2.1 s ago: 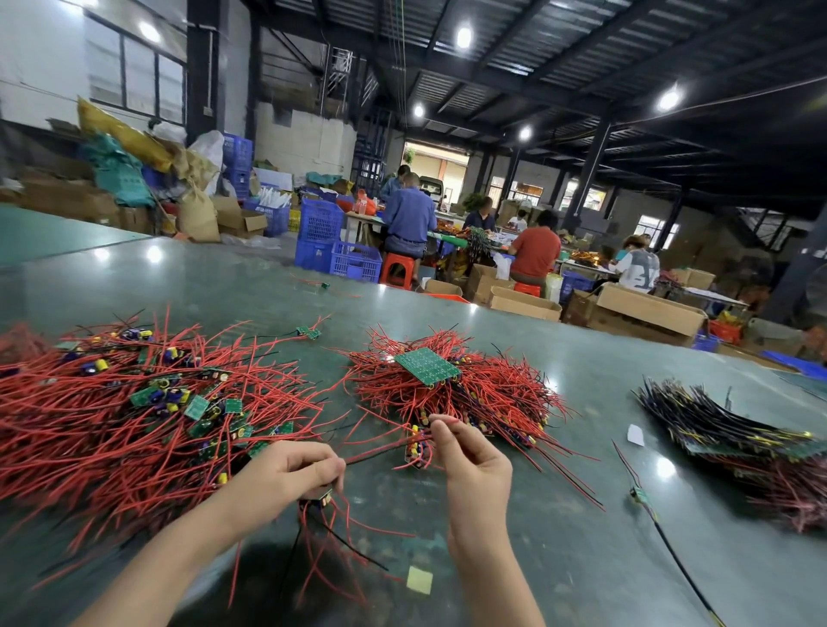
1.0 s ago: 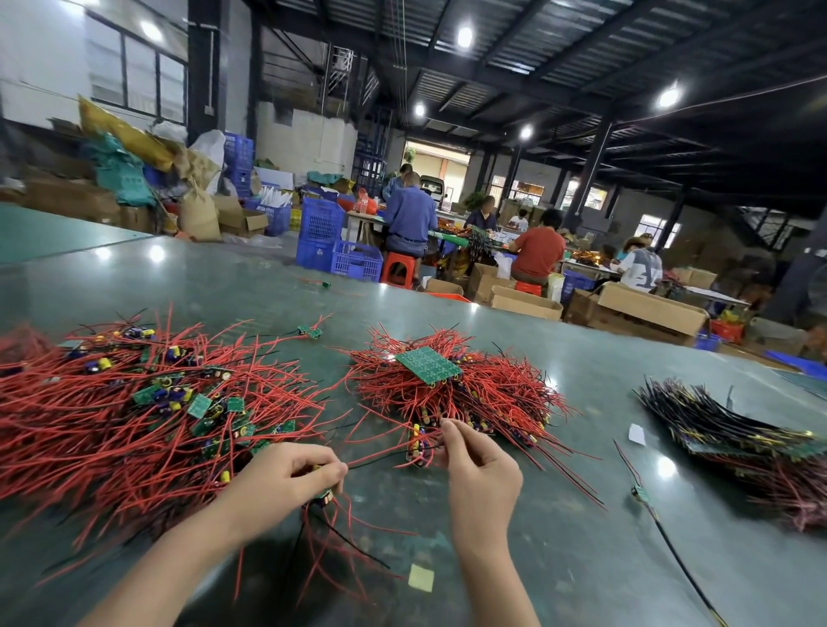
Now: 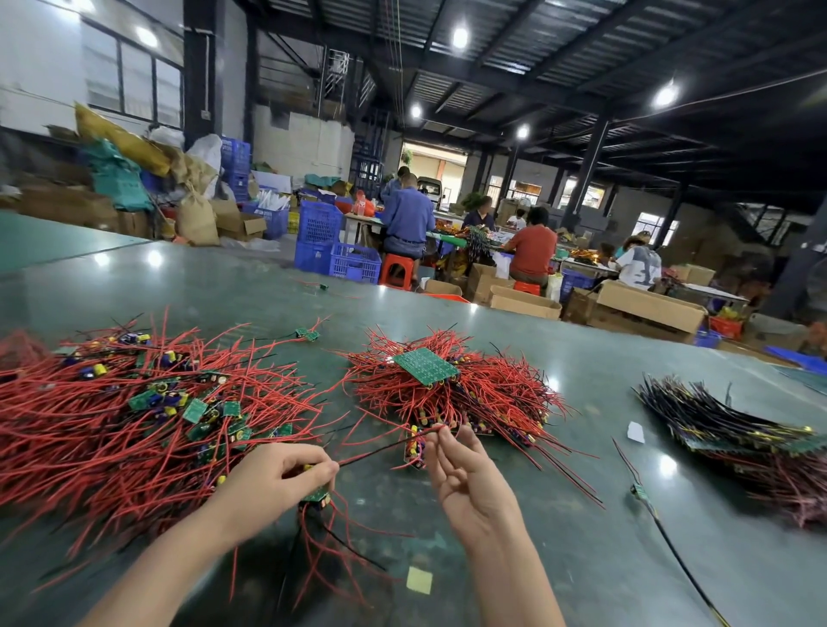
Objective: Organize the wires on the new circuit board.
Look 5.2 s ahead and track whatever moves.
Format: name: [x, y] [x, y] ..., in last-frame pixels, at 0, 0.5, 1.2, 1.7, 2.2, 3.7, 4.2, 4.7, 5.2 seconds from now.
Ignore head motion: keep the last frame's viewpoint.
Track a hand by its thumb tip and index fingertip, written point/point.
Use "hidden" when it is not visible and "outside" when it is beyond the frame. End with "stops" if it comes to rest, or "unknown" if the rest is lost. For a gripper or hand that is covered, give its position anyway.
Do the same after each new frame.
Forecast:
small green circuit board with red and black wires: [305, 471] [313, 457] [319, 419] [363, 464] [363, 477] [327, 470] [324, 479] [318, 475] [311, 473]
left hand: [341, 463]/[330, 490] [319, 432]/[326, 467] [319, 445]/[315, 414] [356, 471]/[354, 417] [373, 494]/[369, 487] [368, 465]/[375, 473] [356, 470]/[347, 481] [363, 456]/[331, 491] [357, 460]/[360, 474]
right hand: [432, 435]/[458, 429] [453, 427]/[456, 420] [400, 438]/[370, 464] [379, 438]/[364, 457] [367, 454]/[362, 449] [378, 444]/[374, 451] [374, 442]/[373, 446] [394, 433]/[392, 437] [387, 434]/[389, 436]

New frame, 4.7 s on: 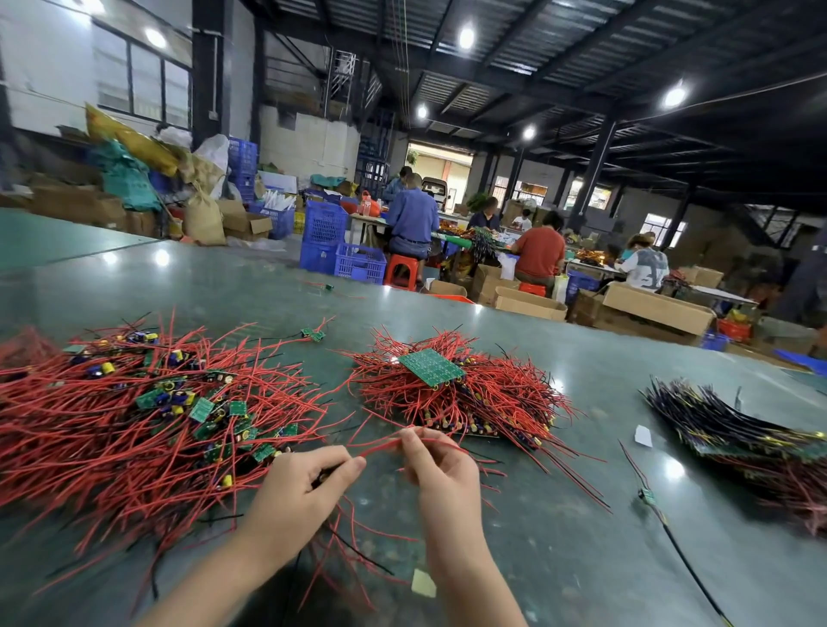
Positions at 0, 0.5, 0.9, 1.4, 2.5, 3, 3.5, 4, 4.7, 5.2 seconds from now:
small green circuit board with red and black wires: [323, 476] [317, 474] [310, 462] [302, 475] [289, 465] [296, 482] hidden hidden hidden [314, 492]
left hand: [368, 457]/[336, 492] [363, 461]/[365, 476] [349, 451]/[352, 479] [340, 459]/[339, 471] [333, 464]/[340, 460] [334, 480]/[338, 481] [355, 465]/[339, 484] [344, 454]/[337, 468] [324, 478]/[327, 471] [342, 482]/[338, 489]
right hand: [400, 435]/[398, 439] [393, 436]/[394, 437] [403, 442]/[400, 441] [392, 491]/[396, 478] [409, 459]/[412, 461] [412, 456]/[412, 454] [428, 447]/[433, 448] [424, 443]/[430, 446] [389, 504]/[400, 463] [357, 512]/[348, 493]

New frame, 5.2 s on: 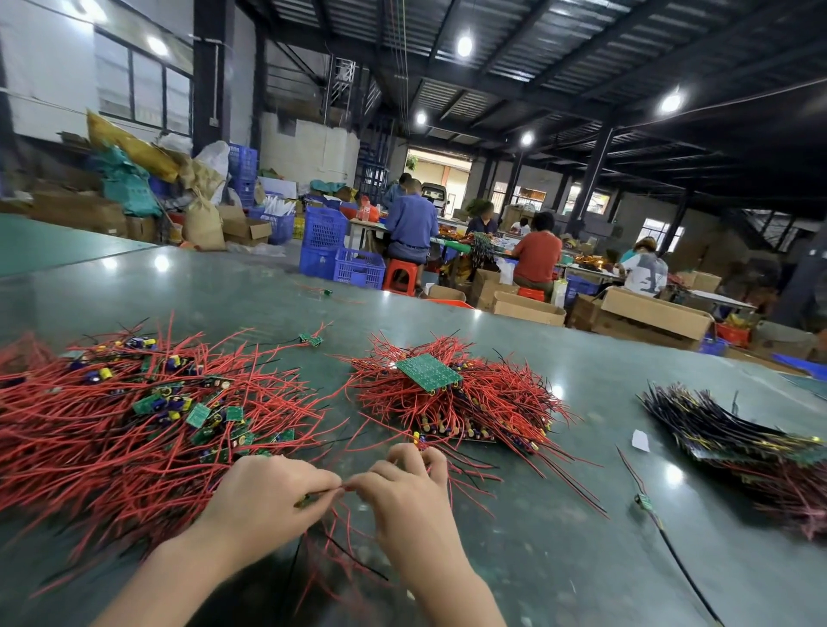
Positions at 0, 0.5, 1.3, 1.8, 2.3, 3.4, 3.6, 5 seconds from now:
small green circuit board with red and black wires: [310, 498] hidden hidden [202, 438] stops
small green circuit board with red and black wires: [312, 502] [312, 502] [312, 502] [318, 502] [346, 473] [350, 462] [350, 463] [323, 455]
small green circuit board with red and black wires: [325, 500] [325, 500] [325, 500] [328, 501] [363, 469] [369, 462] [367, 462] [389, 451]
left hand: [338, 487]/[335, 494] [319, 455]/[329, 466] [240, 420]/[209, 365] [308, 523]/[340, 489] [332, 483]/[361, 447] [353, 477]/[365, 452] [355, 479]/[366, 454] [331, 463]/[330, 446]
right hand: [354, 518]/[345, 498] [393, 510]/[365, 489] [393, 490]/[394, 439] [380, 475]/[364, 455] [357, 469]/[361, 473] [367, 471]/[361, 458] [363, 471]/[360, 467] [387, 458]/[385, 457]

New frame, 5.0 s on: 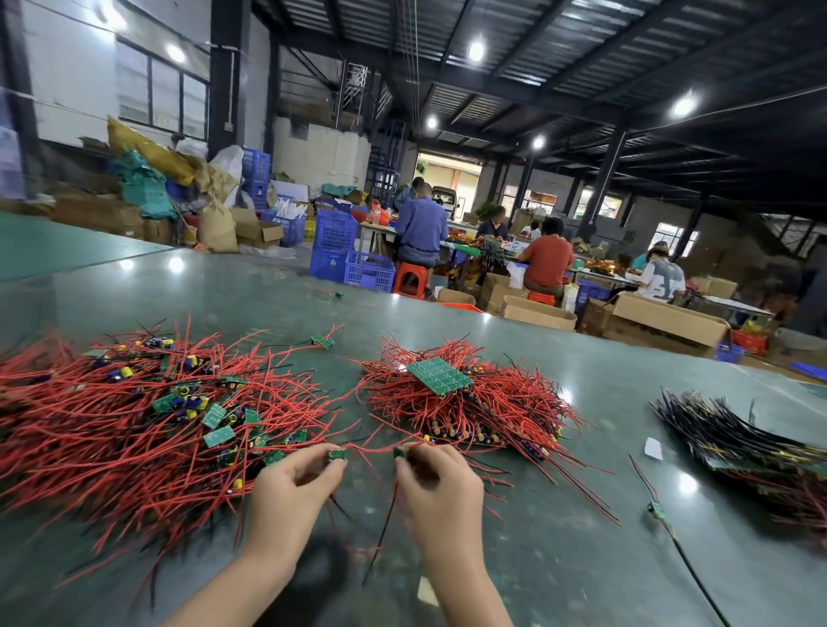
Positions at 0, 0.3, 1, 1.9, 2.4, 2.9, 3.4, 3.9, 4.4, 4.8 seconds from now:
small green circuit board with red and black wires: [336, 456] [324, 463] [289, 482] stops
small green circuit board with red and black wires: [401, 454] [423, 441] [383, 468] [381, 479] [353, 473] [341, 475] [352, 478] [350, 494] [347, 489] [343, 494]
left hand: [342, 464]/[342, 448] [341, 482]/[343, 441] [376, 472]/[382, 448] [372, 484]/[392, 487] [364, 465]/[375, 482] [364, 459]/[369, 484] [369, 476]/[375, 492] [378, 485]/[380, 493] [381, 471]/[377, 511] [370, 478]/[379, 497]
right hand: [398, 461]/[396, 459] [421, 442]/[408, 433] [377, 487]/[354, 451] [419, 445]/[409, 427] [386, 460]/[377, 449] [365, 469]/[361, 457] [368, 470]/[372, 463] [379, 459]/[387, 469] [372, 464]/[385, 470] [369, 474]/[380, 478]

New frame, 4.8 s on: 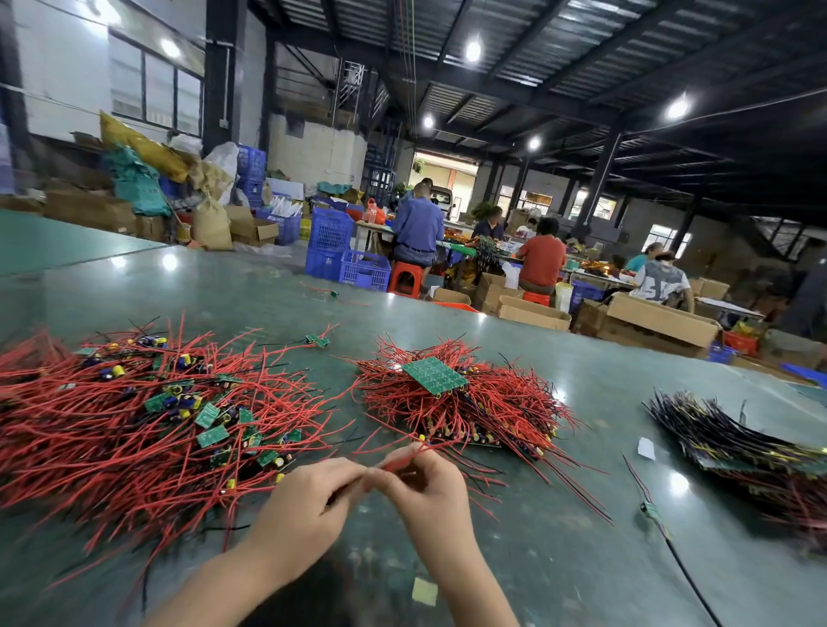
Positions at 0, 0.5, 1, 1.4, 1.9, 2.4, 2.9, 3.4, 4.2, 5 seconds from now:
small green circuit board with red and black wires: [339, 494] [336, 500] [325, 483] [321, 492] [327, 497] [322, 495] [320, 495] [324, 498] [304, 476] [372, 455]
left hand: [365, 478]/[375, 497] [373, 488]/[376, 506] [377, 462]/[383, 482] [367, 477]/[357, 494] [361, 480]/[338, 501] [356, 475]/[331, 491] [355, 470]/[332, 495] [353, 484]/[364, 486] [344, 454]/[356, 455] [347, 468]/[369, 439]
right hand: [365, 474]/[376, 478] [372, 456]/[386, 490] [388, 448]/[380, 464] [404, 448]/[402, 455] [423, 440]/[413, 461] [435, 444]/[413, 450] [437, 441]/[408, 440] [450, 427]/[427, 408] [466, 419]/[410, 424] [378, 451]/[380, 459]

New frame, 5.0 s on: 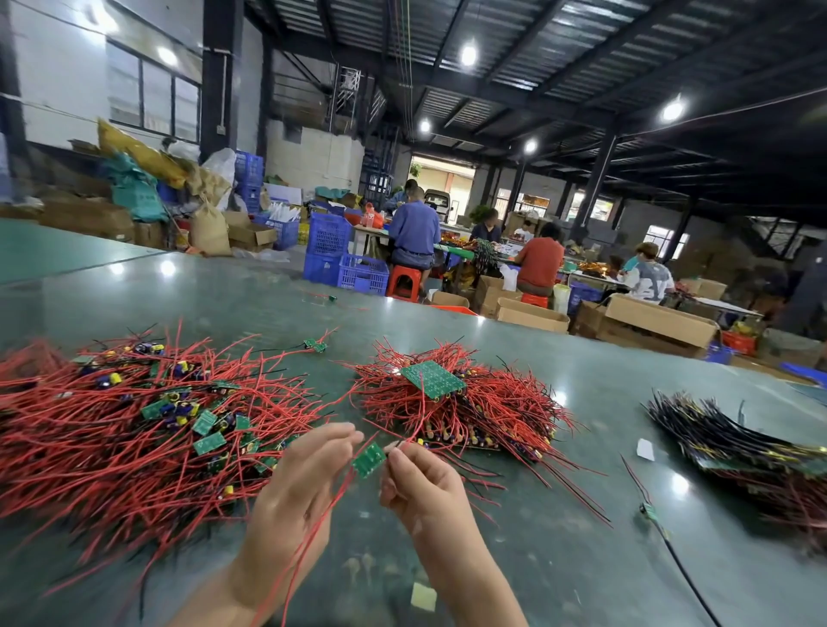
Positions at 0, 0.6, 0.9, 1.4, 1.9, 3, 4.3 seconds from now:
small green circuit board with red and black wires: [370, 460] [369, 480] [375, 480] [365, 478] [350, 483] [303, 466] [308, 483]
left hand: [344, 474]/[366, 444] [367, 480]/[384, 476] [373, 489]/[384, 475] [370, 486]/[376, 476] [362, 483]/[356, 487] [341, 467]/[324, 474] [347, 480]/[324, 494]
right hand: [375, 455]/[378, 464] [379, 466]/[369, 467] [376, 462]/[363, 459] [373, 464]/[366, 469] [374, 468]/[371, 471] [391, 455]/[394, 472] [439, 441]/[436, 446]

